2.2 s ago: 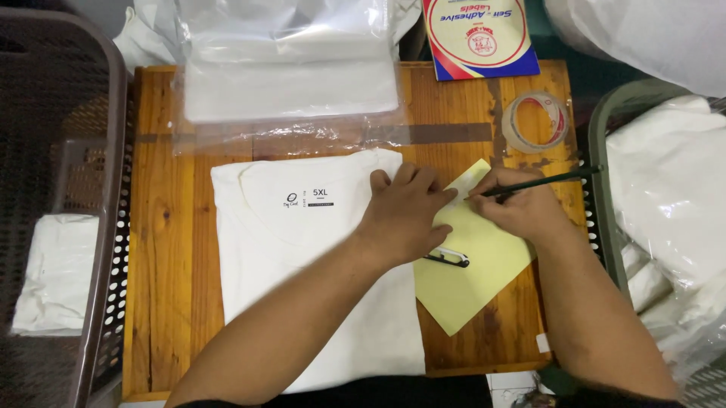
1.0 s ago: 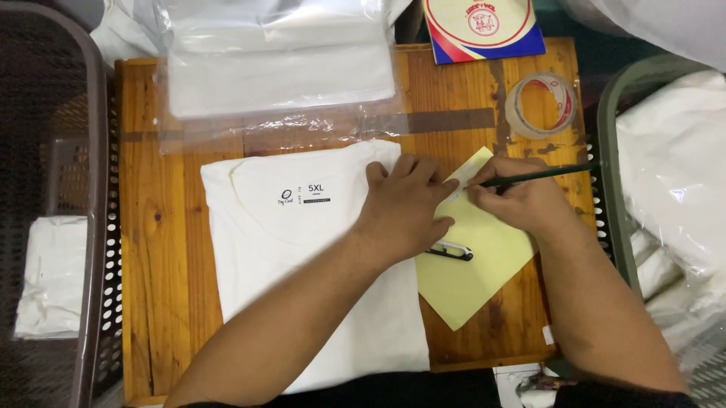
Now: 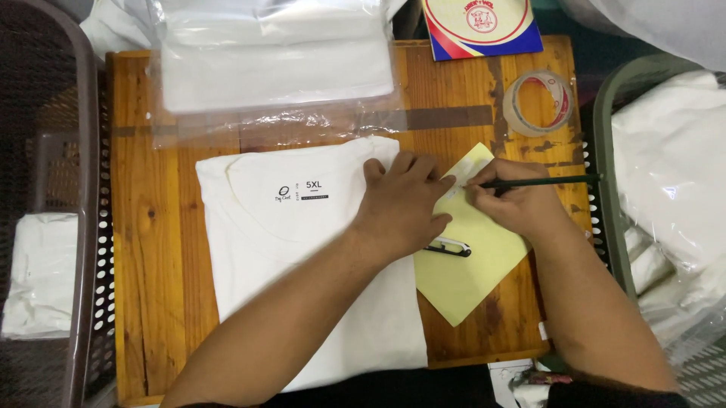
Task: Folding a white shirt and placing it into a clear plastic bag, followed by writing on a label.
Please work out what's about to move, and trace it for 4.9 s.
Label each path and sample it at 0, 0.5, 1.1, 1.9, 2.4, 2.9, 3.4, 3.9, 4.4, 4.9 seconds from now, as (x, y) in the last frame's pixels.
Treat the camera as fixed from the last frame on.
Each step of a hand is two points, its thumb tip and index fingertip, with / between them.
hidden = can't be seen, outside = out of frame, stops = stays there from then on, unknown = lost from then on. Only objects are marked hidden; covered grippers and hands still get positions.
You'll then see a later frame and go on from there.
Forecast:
dark green pencil: (533, 181) (538, 181) (535, 181) (542, 180) (539, 178) (538, 181) (579, 167) (546, 173) stops
right hand: (469, 189)/(472, 182) (473, 185)/(475, 179) (472, 184)/(473, 180) (476, 184)/(478, 177) (474, 185)/(475, 178) (472, 185)/(476, 178) (502, 166)/(505, 158) (477, 177)/(480, 170) stops

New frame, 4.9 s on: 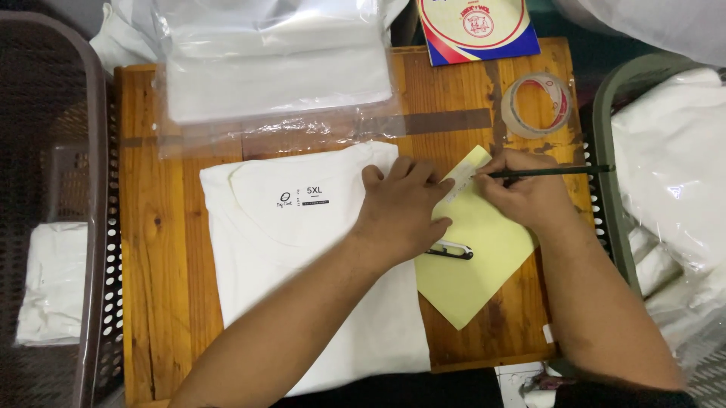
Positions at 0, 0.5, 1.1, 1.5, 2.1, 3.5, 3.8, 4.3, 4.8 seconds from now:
dark green pencil: (543, 171) (545, 173) (548, 171) (545, 171) (554, 170) (549, 169) (588, 157) (553, 161) (554, 160)
right hand: (480, 177)/(481, 170) (481, 176)/(483, 170) (483, 175)/(486, 169) (481, 175)/(483, 169) (486, 174)/(490, 169) (486, 174)/(488, 168) (506, 161)/(508, 152) (484, 169)/(487, 161) (485, 169)/(489, 162)

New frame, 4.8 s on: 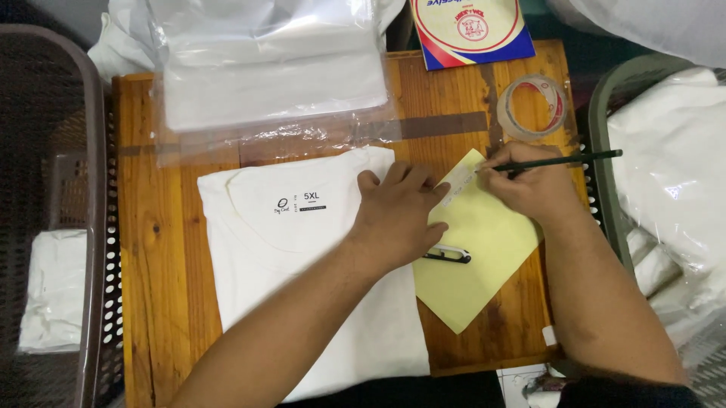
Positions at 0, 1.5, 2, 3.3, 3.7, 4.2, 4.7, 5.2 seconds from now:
dark green pencil: (550, 162) (550, 168) (550, 166) (554, 164) (552, 164) (552, 162) (627, 102) (494, 129)
right hand: (482, 172)/(485, 165) (487, 167)/(489, 163) (484, 169)/(488, 163) (489, 168)/(492, 161) (489, 167)/(492, 159) (489, 167)/(491, 160) (564, 136)/(563, 134) (510, 159)/(518, 142)

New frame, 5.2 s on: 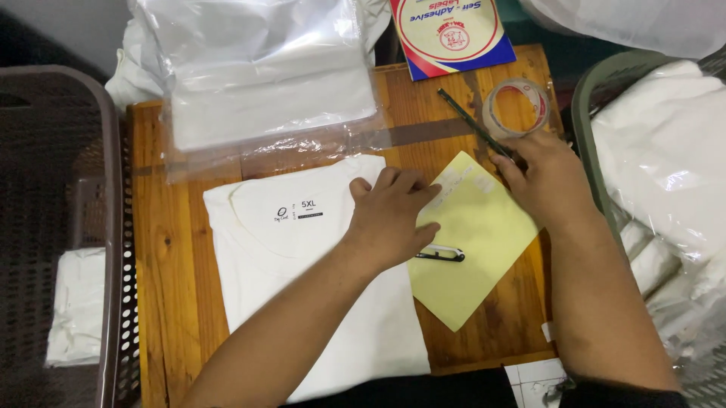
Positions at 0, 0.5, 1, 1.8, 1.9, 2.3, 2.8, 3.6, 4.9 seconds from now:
dark green pencil: (479, 130) (462, 127) stops
black thread snips: (438, 253) (438, 253) (424, 259) (453, 230) (486, 207) (506, 193) (483, 200) stops
left hand: (431, 227)/(435, 191) (362, 228)/(358, 233) (201, 223)/(188, 199) (189, 225)/(185, 202) (185, 224)/(182, 201) (193, 220)/(190, 205) (195, 217)/(192, 205) (191, 198)/(196, 194) (410, 337)/(419, 296)
right hand: (495, 158)/(502, 142) (476, 187)/(486, 166) (422, 272)/(428, 258) (451, 237)/(465, 227) (484, 213)/(503, 205) (513, 194)/(526, 181) (324, 229)/(317, 208) (232, 279)/(242, 257) (442, 147)/(451, 125)

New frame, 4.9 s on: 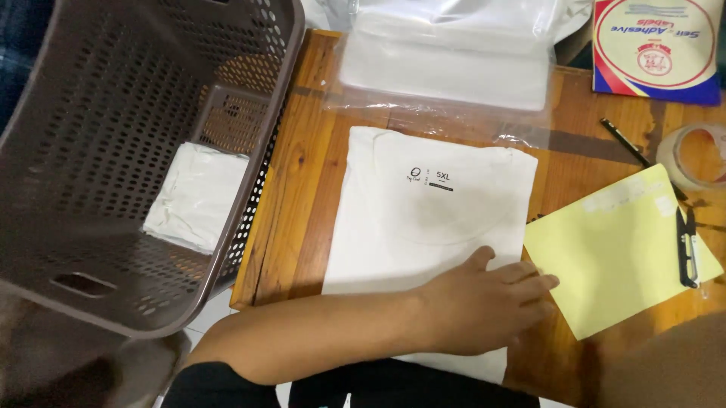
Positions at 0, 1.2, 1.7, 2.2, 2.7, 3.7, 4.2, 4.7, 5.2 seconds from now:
yellow label backing sheet: (619, 249) (612, 260) (609, 253) (609, 249) (604, 252) (587, 254) stops
small white adhesive label: hidden hidden (604, 203) (595, 198) (601, 199) (634, 201) (624, 208) (639, 204) (636, 204)
left hand: (510, 338)/(541, 302) (585, 222)/(587, 222) (585, 212)/(606, 187) (581, 206)/(605, 184) (576, 211)/(604, 188) (604, 226)/(619, 204) (607, 214)/(606, 212) (630, 210)/(635, 221) (638, 204)/(637, 213)
right hand: (639, 163)/(663, 143) (617, 212)/(632, 194) (592, 222)/(620, 201) (601, 210)/(607, 202) (618, 205)/(612, 204) (640, 202)/(639, 191) (631, 216)/(628, 193) (639, 214)/(639, 210) (641, 215)/(640, 211)

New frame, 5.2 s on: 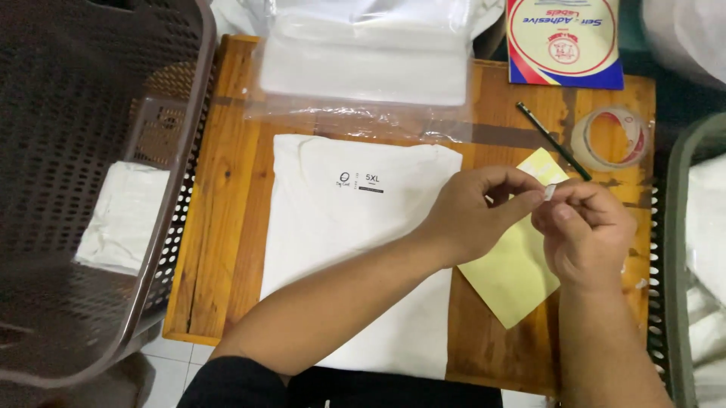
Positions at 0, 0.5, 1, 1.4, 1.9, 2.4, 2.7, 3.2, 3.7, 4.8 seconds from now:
small white adhesive label: (549, 192) (548, 190) (412, 198) (286, 190) (284, 186) (279, 179) (286, 177) (286, 176) (282, 178) (278, 176)
left hand: (539, 195)/(541, 202) (515, 167)/(519, 171) (279, 168)/(279, 155) (257, 173)/(271, 157) (263, 167)/(261, 172) (265, 165)/(264, 166) (264, 177)/(273, 172) (262, 177)/(278, 178) (268, 175)/(277, 178) (261, 176)/(265, 183)
right hand: (554, 202)/(553, 197) (551, 196)/(554, 202) (424, 203)/(421, 191) (291, 190)/(293, 183) (292, 190)/(293, 194) (288, 192)/(286, 193) (293, 188)/(294, 190) (291, 189)/(294, 192) (284, 189)/(290, 193) (280, 189)/(291, 193)

